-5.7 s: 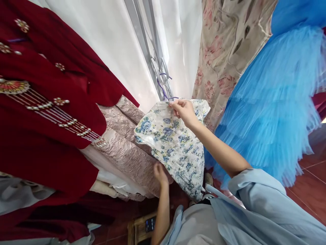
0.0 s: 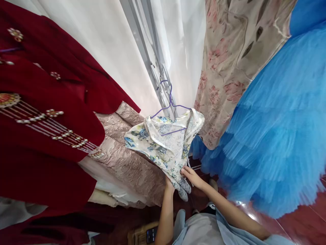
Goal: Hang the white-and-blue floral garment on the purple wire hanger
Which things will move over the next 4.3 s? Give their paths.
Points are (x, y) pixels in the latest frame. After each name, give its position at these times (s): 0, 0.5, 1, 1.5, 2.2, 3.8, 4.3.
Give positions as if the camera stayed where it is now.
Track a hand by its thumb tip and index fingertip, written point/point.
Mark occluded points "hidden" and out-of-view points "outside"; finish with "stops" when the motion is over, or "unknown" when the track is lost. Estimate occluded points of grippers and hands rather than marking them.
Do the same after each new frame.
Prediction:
white-and-blue floral garment: (167, 146) (173, 148) (172, 151) (176, 147) (183, 144) (171, 145) (197, 187)
left hand: (167, 166)/(172, 163) (178, 180)/(177, 176) (173, 185)/(167, 181) (192, 189)/(193, 190) (198, 182)/(197, 183) (118, 142)/(117, 147) (193, 166)/(194, 165)
right hand: (181, 170)/(181, 174) (183, 175)/(184, 178) (186, 183)/(190, 188) (190, 184)/(194, 192) (183, 113)/(183, 118) (188, 166)/(188, 168) (193, 172)/(192, 177)

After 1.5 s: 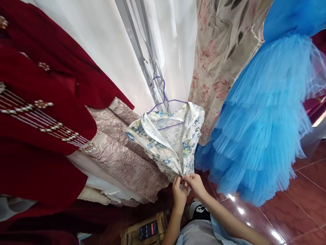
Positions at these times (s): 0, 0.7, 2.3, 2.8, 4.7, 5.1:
white-and-blue floral garment: (169, 143) (175, 139) (164, 140) (188, 178) (175, 136) (180, 135)
left hand: (184, 181)/(185, 183) (189, 175)/(189, 176) (111, 136)/(110, 142) (184, 159)/(186, 158) (146, 114)/(148, 112) (149, 113)/(149, 115)
right hand: (182, 176)/(185, 184) (174, 108)/(174, 112) (180, 160)/(181, 162) (184, 164)/(184, 169) unknown

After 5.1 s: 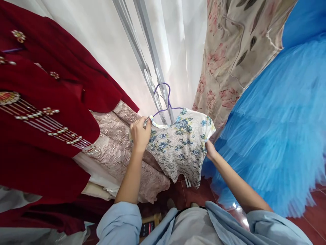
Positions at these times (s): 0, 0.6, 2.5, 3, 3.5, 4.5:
white-and-blue floral garment: (179, 144) (180, 148) (172, 153) (171, 149) (173, 145) (166, 146)
purple wire hanger: (169, 110) (159, 115) stops
left hand: (149, 120)/(149, 122) (145, 127)/(144, 124) unknown

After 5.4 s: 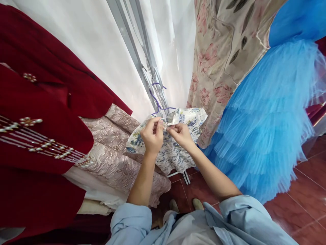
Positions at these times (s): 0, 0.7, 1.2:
white-and-blue floral garment: (171, 145) (172, 144) (189, 139)
left hand: (161, 121)/(162, 120) (120, 146)/(123, 142) unknown
right hand: (167, 129)/(169, 133) (179, 167)/(179, 168) (179, 173)/(176, 159)

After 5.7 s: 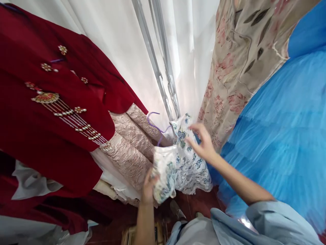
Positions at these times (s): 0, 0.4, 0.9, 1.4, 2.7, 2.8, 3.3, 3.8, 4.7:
white-and-blue floral garment: (181, 162) (217, 198) (191, 164) (170, 155) (170, 148) (169, 148) (170, 148) (176, 144) (178, 145)
purple wire hanger: hidden (207, 166) (191, 115) (176, 114) stops
right hand: (189, 141)/(188, 130) (224, 183)/(214, 184) (203, 121)/(199, 114) (183, 121)/(179, 115) (175, 169)/(177, 170) (175, 169)/(177, 171) (178, 172)/(181, 176) (185, 179)/(187, 184) (174, 117)/(175, 124)

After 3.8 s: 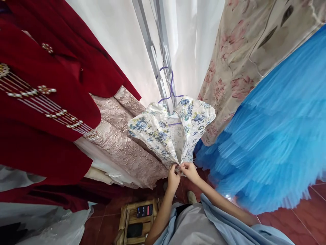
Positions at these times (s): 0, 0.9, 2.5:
white-and-blue floral garment: (171, 133) (172, 134) (189, 146)
left hand: (179, 170)/(179, 166) (186, 168)/(186, 170) (158, 135)/(162, 137)
right hand: (179, 166)/(180, 171) (169, 102)/(169, 111) (173, 162)/(175, 148)

